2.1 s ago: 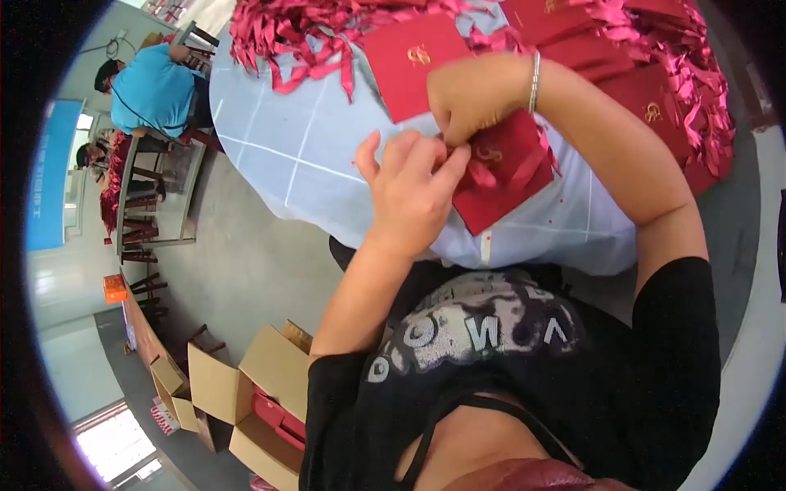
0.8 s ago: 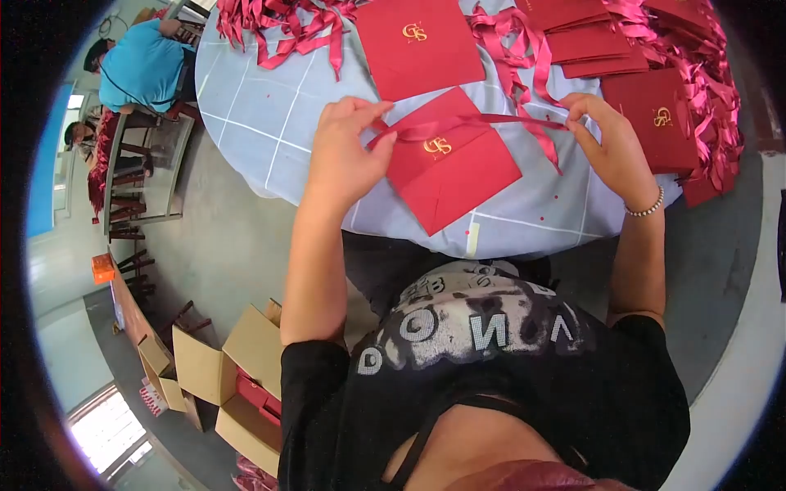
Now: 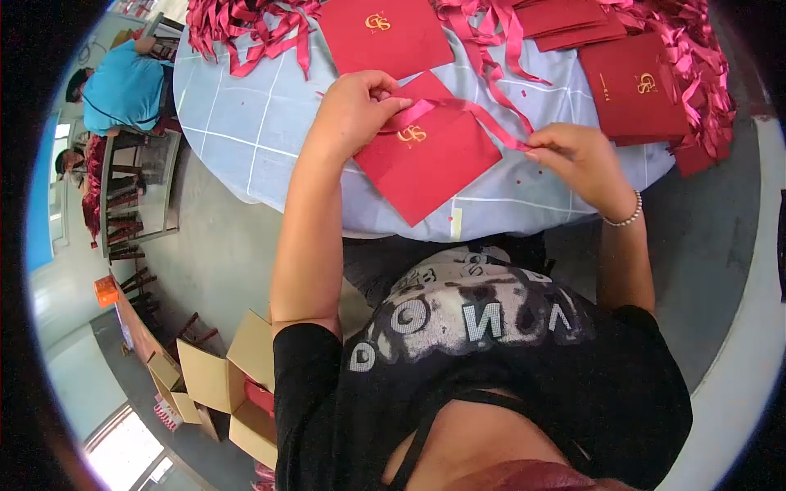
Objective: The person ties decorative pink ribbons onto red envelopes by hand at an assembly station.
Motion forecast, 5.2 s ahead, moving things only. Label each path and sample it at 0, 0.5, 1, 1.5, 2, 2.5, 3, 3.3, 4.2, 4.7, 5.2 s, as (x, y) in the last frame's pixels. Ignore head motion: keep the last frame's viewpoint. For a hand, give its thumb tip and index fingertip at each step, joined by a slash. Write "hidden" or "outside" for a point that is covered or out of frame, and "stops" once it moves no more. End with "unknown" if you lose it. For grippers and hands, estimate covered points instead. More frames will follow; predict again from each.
red paper gift bag with gold logo: (426, 150) (429, 152) (431, 164) (429, 179) (432, 176) (435, 184) (435, 193) (454, 197) (458, 183) (470, 186) (454, 184)
pink satin ribbon: (467, 108) (477, 105) (457, 132) (460, 120) (430, 147) (419, 148) (427, 157) (447, 180) (451, 182) (479, 193) (454, 185)
left hand: (404, 102)/(392, 99) (402, 107)/(394, 102) (415, 130)/(404, 110) (416, 177)/(413, 112) (416, 163)/(406, 119) (414, 143)/(403, 128) (411, 136)/(407, 135) (421, 136)/(416, 125) (422, 129)/(419, 124) (437, 140)/(444, 128) (423, 141)/(414, 135)
right hand: (530, 156)/(530, 148) (590, 88)/(580, 78) (470, 118)/(457, 111) (487, 57)/(484, 46) (427, 112)/(417, 106) (433, 133)/(435, 130) (437, 125)/(441, 121) (443, 130)/(448, 127) (449, 127)/(452, 128) (457, 127)/(458, 129) (437, 130)/(439, 121)

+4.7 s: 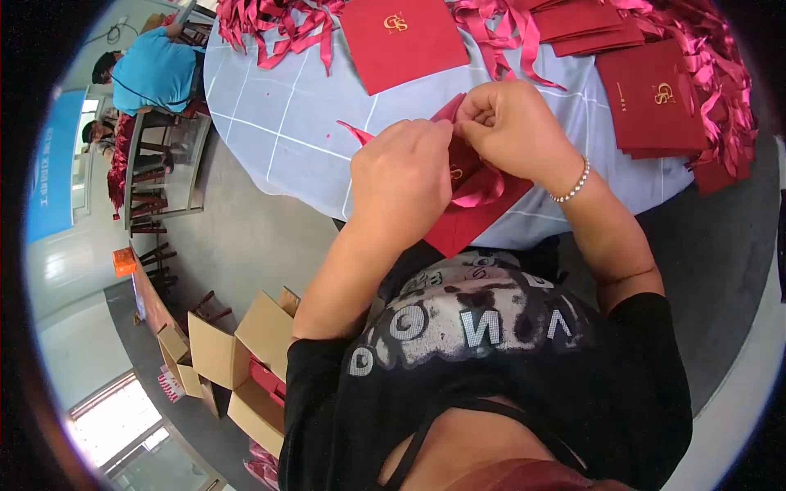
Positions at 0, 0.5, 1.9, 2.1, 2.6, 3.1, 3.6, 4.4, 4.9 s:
red paper gift bag with gold logo: (469, 187) (456, 184) (444, 198) (453, 200) (430, 177) (375, 136) (378, 125) (395, 148) (404, 144)
pink satin ribbon: (479, 194) (456, 185) (364, 145) (376, 139) (455, 71) (399, 74) (347, 82) (343, 78) (353, 88)
pink satin ribbon: hidden hidden hidden hidden hidden (442, 83) (500, 91) (409, 44) (428, 46)
left hand: (438, 140)/(444, 129) (427, 140)/(419, 134) (423, 196)/(427, 176) (430, 193)/(437, 175) (420, 146)/(411, 130) (390, 146)/(375, 71) (351, 124)/(348, 95) (370, 131)/(356, 100) (366, 129)/(356, 103)
right hand: (460, 128)/(462, 130) (442, 131)/(444, 122) (343, 107)/(353, 129) (328, 137)/(345, 148) (415, 29)/(419, 45) outside (552, 143)/(536, 134) (391, 106)/(386, 98) (394, 99)/(404, 92)

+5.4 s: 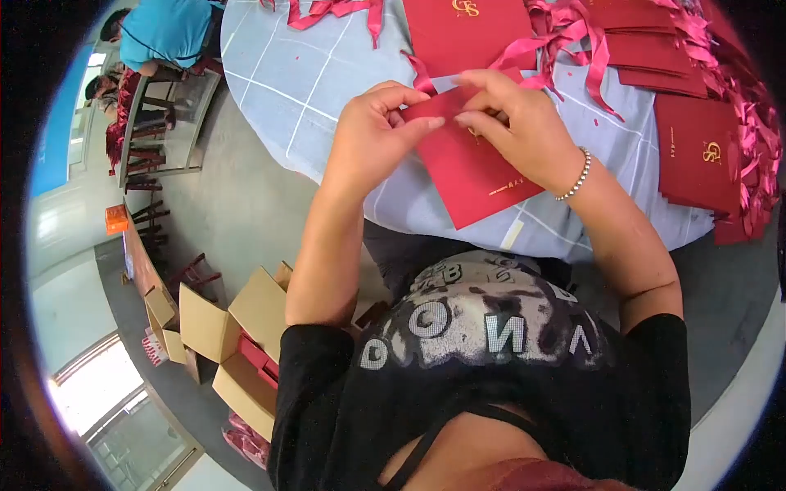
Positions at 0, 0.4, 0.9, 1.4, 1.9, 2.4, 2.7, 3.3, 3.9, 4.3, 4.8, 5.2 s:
red paper gift bag with gold logo: (476, 157) (474, 159) (477, 166) (481, 162) (481, 162) (494, 165) (496, 166) (496, 169) (499, 163) (499, 163) (496, 168) (501, 173)
pink satin ribbon: (421, 76) (420, 78) (426, 82) (426, 83) (420, 85) (427, 92) (417, 97) (417, 92) (412, 72) stops
pink satin ribbon: (513, 55) (507, 57) (510, 59) (515, 55) (506, 53) (491, 135) (509, 140) (475, 172) (480, 190) (475, 185) (514, 209) (508, 164)
left hand: (436, 123)/(429, 105) (430, 125)/(429, 108) (437, 127)/(440, 111) (434, 134)/(440, 110) (432, 137)/(436, 114) (426, 147)/(445, 130) (433, 152)/(452, 136) (423, 141)/(424, 113) (506, 111)/(487, 87) (511, 119)/(479, 98) (507, 115)/(479, 98) (500, 112)/(492, 107)
right hand: (464, 109)/(457, 96) (457, 121)/(458, 117) (456, 124)/(465, 124) (460, 132)/(463, 123) (451, 132)/(459, 117) (443, 108)/(462, 101) (450, 122)/(476, 112) (454, 87)/(456, 79) (511, 247)/(492, 234) (492, 262)/(482, 246) (518, 221)/(501, 217) (550, 109)/(526, 104)

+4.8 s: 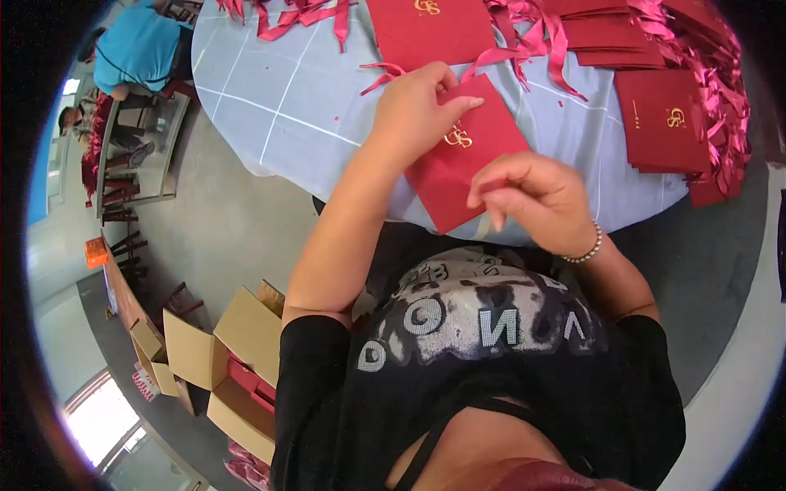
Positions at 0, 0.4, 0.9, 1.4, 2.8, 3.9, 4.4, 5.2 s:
pink satin ribbon: (489, 187) (478, 144) (467, 135) (495, 106) (471, 151) (486, 148) stops
left hand: (473, 103)/(445, 90) (466, 100)/(458, 96) (461, 105)/(458, 94) (461, 98)/(456, 92) (466, 107)/(458, 100) (459, 108)/(457, 94) (460, 110)/(458, 93) (462, 112)/(464, 96)
right hand: (494, 196)/(478, 192) (513, 90)/(491, 88) (499, 92)/(493, 92) (547, 74)/(538, 43) (488, 139)/(479, 142) (484, 115)/(483, 111) (489, 112)/(486, 104) (487, 108)/(489, 107)

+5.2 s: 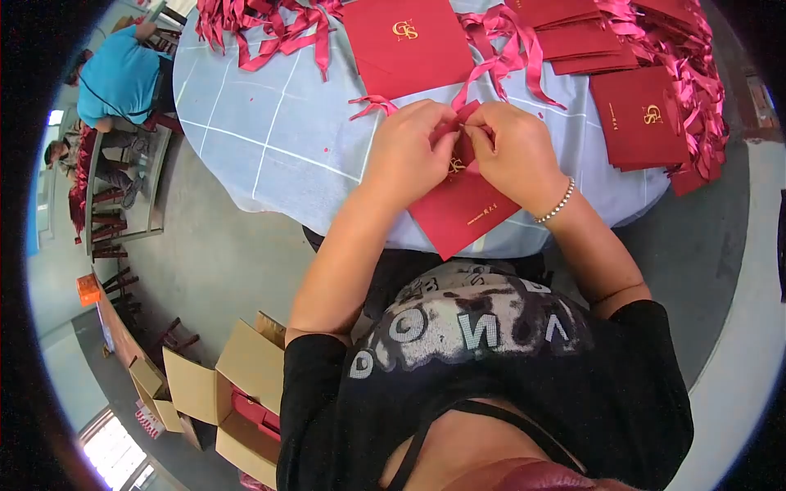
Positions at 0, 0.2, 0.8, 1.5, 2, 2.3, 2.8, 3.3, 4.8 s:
red paper gift bag with gold logo: (462, 187) (463, 186) (469, 190) (477, 194) (487, 197) (484, 199) (486, 188) (493, 189) (537, 219)
pink satin ribbon: (373, 106) (374, 105) (382, 107) (384, 119) (407, 131) (405, 130) (410, 117) hidden hidden
pink satin ribbon: (472, 167) (471, 169) (481, 170) (483, 162) (514, 162) (509, 159) (480, 147) (463, 123) (520, 167)
left hand: (449, 134)/(450, 118) (450, 134)/(450, 119) (455, 137)/(463, 119) (462, 150)/(458, 139) (469, 173)/(473, 167) (465, 171)/(469, 167) (455, 142)/(454, 141) (445, 127)/(456, 142) (551, 219)/(537, 208)
right hand: (472, 128)/(475, 127) (474, 127)/(476, 127) (477, 127)/(479, 130) (489, 139)/(494, 118) (492, 131)/(503, 121) (490, 138)/(516, 134) (483, 52)/(476, 64) (531, 46)/(523, 57) (470, 112)/(481, 108)

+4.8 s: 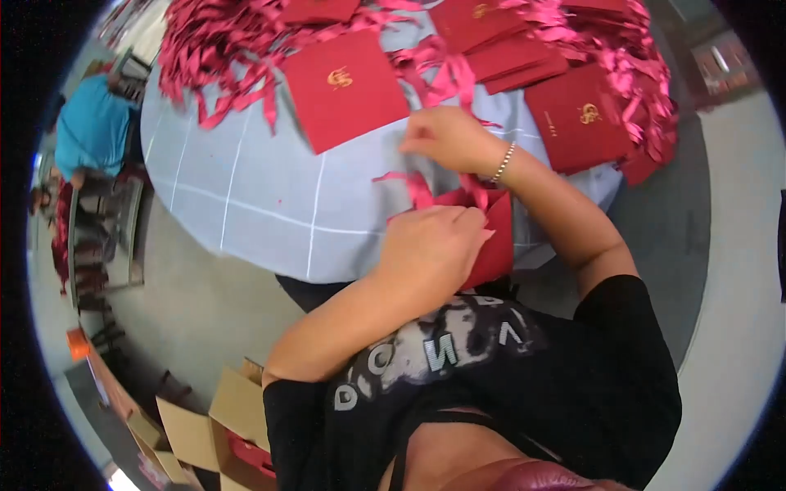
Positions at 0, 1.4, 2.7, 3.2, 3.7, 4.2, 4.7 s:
red paper gift bag with gold logo: (476, 239) (549, 106) stops
red paper gift bag with gold logo: (345, 90) (346, 87) (382, 157) (377, 170) (403, 184) (410, 192) (409, 190)
pink satin ribbon: hidden (413, 83) (413, 83) (408, 98) (401, 87) (373, 119) (372, 132)
left hand: (485, 237)/(470, 230) (342, 138)/(310, 100) (350, 162)/(316, 139) (343, 175)/(318, 152) (365, 179)/(348, 147) (365, 190)/(350, 164) (363, 185)/(350, 160)
right hand: (403, 148)/(414, 142) (547, 111)/(564, 89) (408, 127)/(404, 112) (408, 157)/(394, 140) (368, 138)/(368, 131) (374, 148)/(376, 139) (369, 168)/(374, 161)

